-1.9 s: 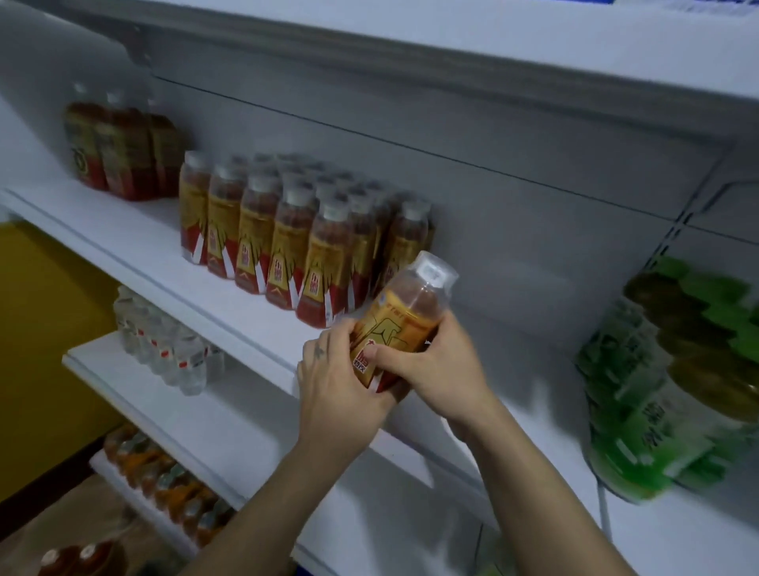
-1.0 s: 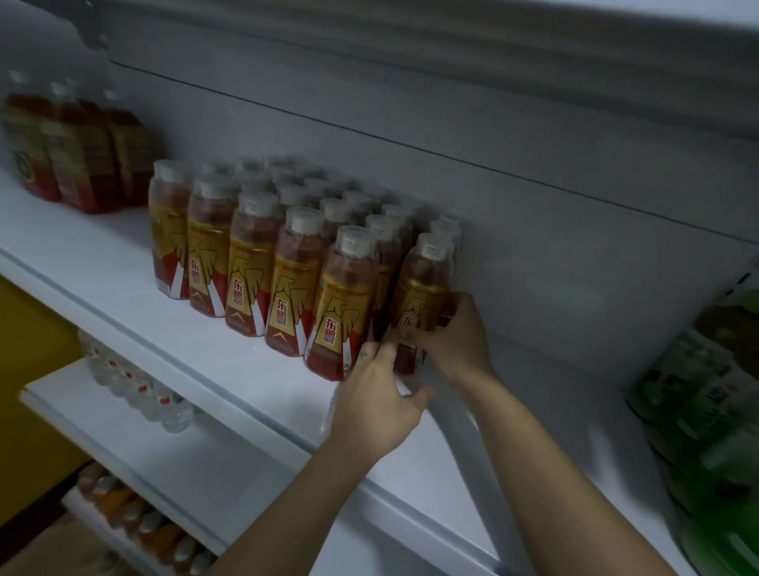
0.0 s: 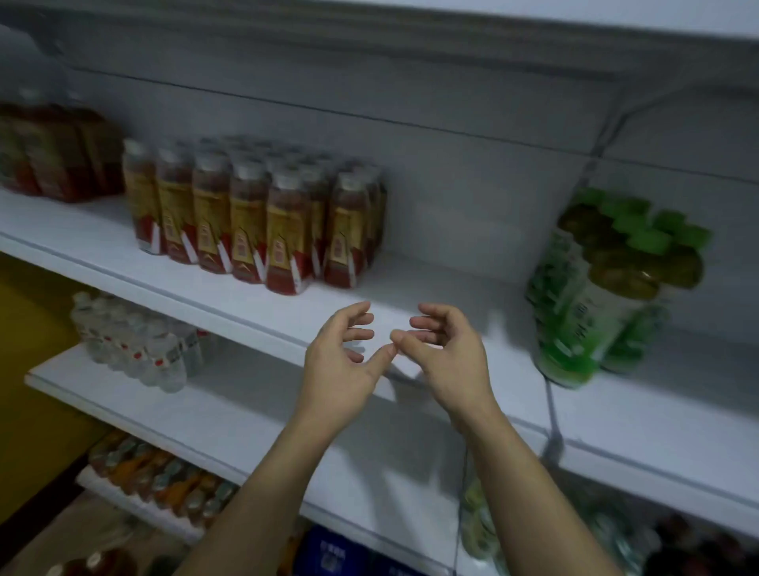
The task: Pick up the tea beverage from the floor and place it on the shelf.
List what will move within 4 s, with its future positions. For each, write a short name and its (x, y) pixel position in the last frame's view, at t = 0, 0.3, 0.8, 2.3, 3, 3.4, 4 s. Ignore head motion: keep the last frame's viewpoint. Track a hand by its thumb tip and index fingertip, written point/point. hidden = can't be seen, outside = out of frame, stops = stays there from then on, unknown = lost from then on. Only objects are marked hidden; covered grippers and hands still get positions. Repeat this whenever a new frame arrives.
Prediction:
left hand: (399, 353)/(374, 309) (513, 534)/(484, 464) outside outside outside outside outside
right hand: (396, 345)/(421, 318) (512, 527)/(532, 493) outside outside outside outside outside

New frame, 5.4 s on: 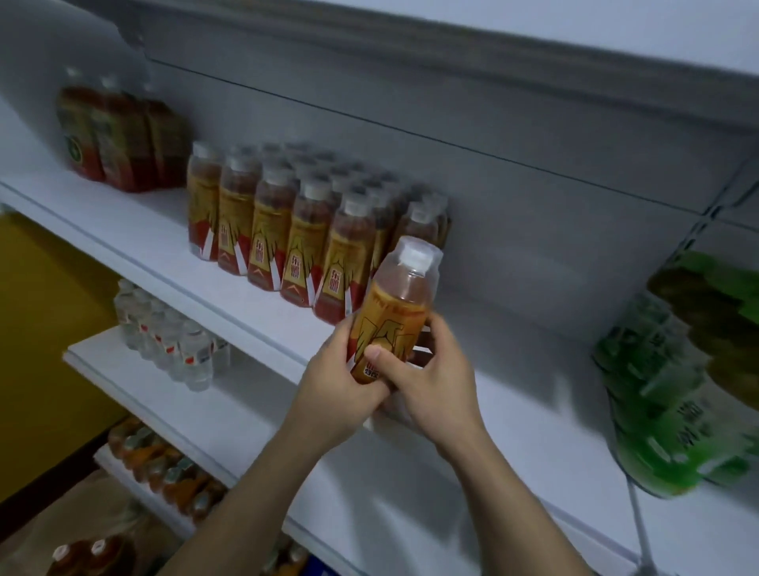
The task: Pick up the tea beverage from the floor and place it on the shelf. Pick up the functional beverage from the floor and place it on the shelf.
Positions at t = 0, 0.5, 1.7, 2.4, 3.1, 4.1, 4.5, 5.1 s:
small gold-and-red labeled drink bottle: (394, 311) (390, 275) (378, 289) stops
left hand: (395, 374)/(382, 316) (380, 323)/(356, 281) (386, 395)/(364, 355) outside unknown
right hand: (371, 347)/(397, 312) (367, 298)/(399, 277) (388, 375)/(432, 338) outside outside outside outside outside

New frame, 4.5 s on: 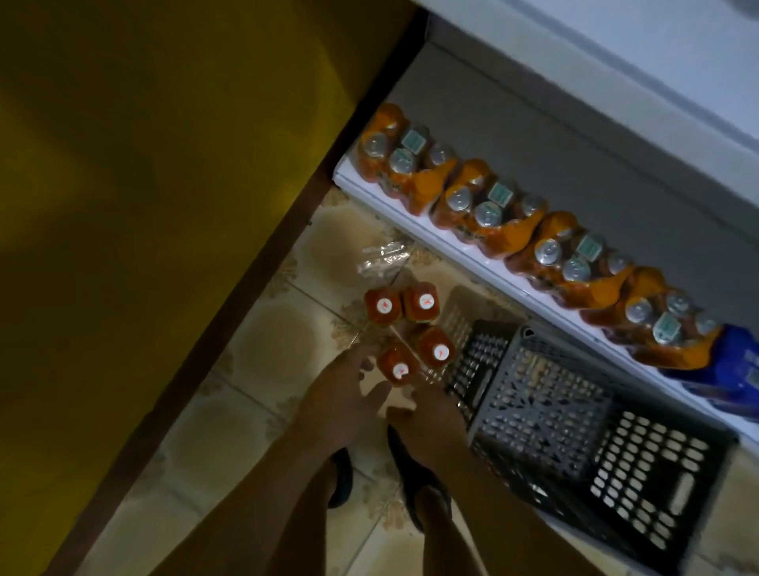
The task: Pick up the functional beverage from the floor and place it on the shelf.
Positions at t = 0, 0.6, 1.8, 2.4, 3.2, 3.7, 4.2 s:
left hand: (388, 378)/(381, 348) (380, 362)/(379, 342) unknown
right hand: (380, 404)/(400, 382) (389, 368)/(409, 348) unknown

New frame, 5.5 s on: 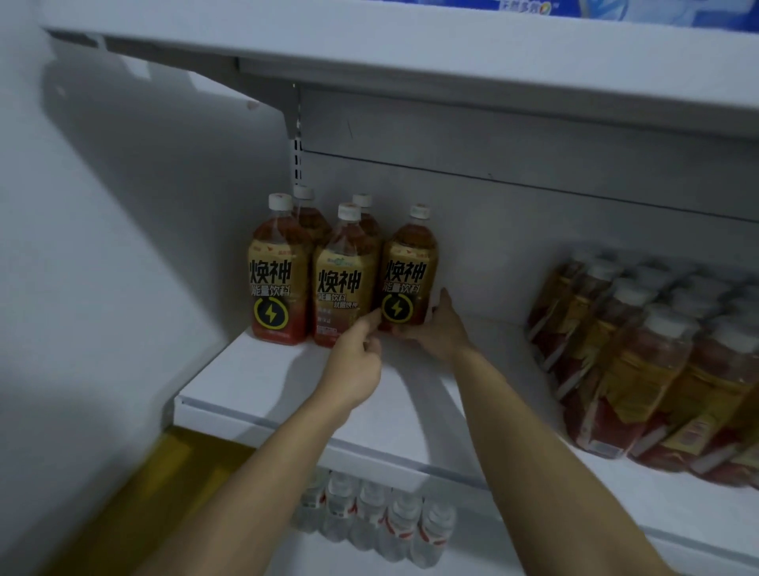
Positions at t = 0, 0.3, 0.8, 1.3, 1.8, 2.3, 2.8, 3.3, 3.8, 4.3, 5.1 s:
large energy drink bottle with lightning logo: (408, 272) (416, 258) stops
large energy drink bottle with lightning logo: outside outside outside outside outside outside outside outside outside outside (360, 496)
left hand: (375, 341)/(383, 308) (376, 401)/(379, 350) outside outside outside outside outside outside outside outside (388, 533)/(343, 474)
right hand: (387, 331)/(421, 289) (381, 389)/(402, 335) outside outside outside outside outside outside outside outside outside/(391, 514)

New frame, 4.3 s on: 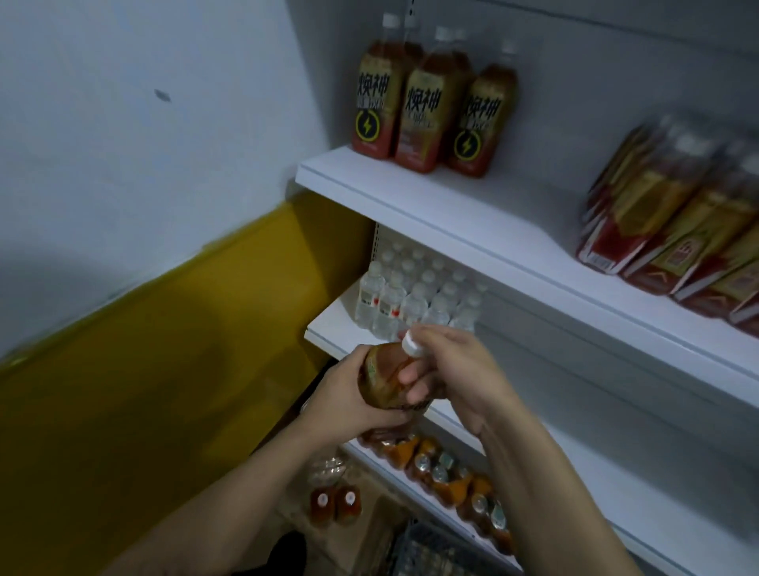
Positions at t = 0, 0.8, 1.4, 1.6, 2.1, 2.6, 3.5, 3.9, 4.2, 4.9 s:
large energy drink bottle with lightning logo: (394, 378) (399, 204) (452, 139) (456, 144) (474, 139) (471, 135) (474, 126) stops
left hand: (413, 418)/(393, 357) (409, 185)/(392, 164) (488, 127)/(434, 98) (495, 136)/(442, 108) (448, 149)/(461, 129) (447, 158)/(453, 136) (445, 167)/(442, 149) (377, 225)/(373, 203) (324, 327)/(324, 309) (321, 463)/(320, 447)
right hand: (412, 327)/(397, 339) (377, 232)/(414, 193) (412, 172)/(486, 117) (438, 169)/(466, 131) (457, 164)/(487, 143) (463, 163)/(488, 147) (458, 174)/(479, 146) (393, 226)/(408, 195) (337, 334)/(348, 310) (326, 483)/(331, 471)

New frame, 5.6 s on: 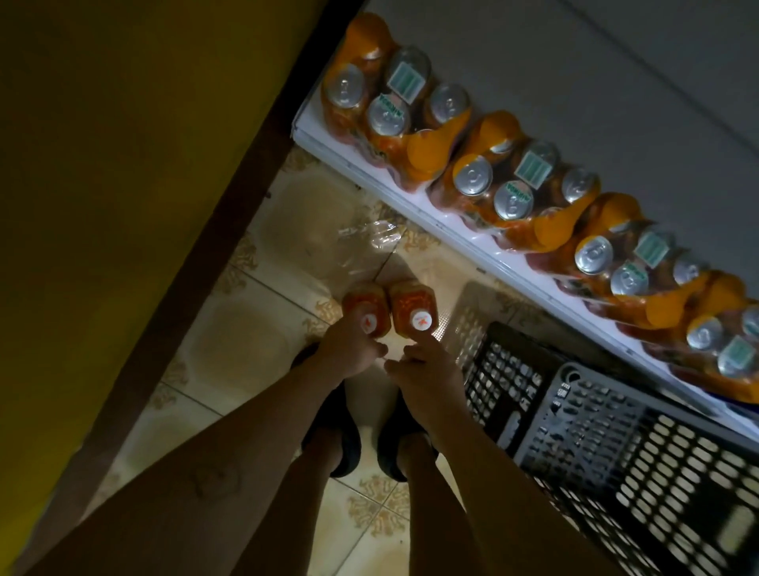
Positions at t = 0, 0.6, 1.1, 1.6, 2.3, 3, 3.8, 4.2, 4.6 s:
large energy drink bottle with lightning logo: (366, 310) (354, 332) hidden hidden hidden hidden hidden hidden hidden
left hand: (391, 348)/(373, 305) (373, 363)/(362, 322) unknown
right hand: (390, 365)/(400, 355) (376, 374)/(389, 343) unknown

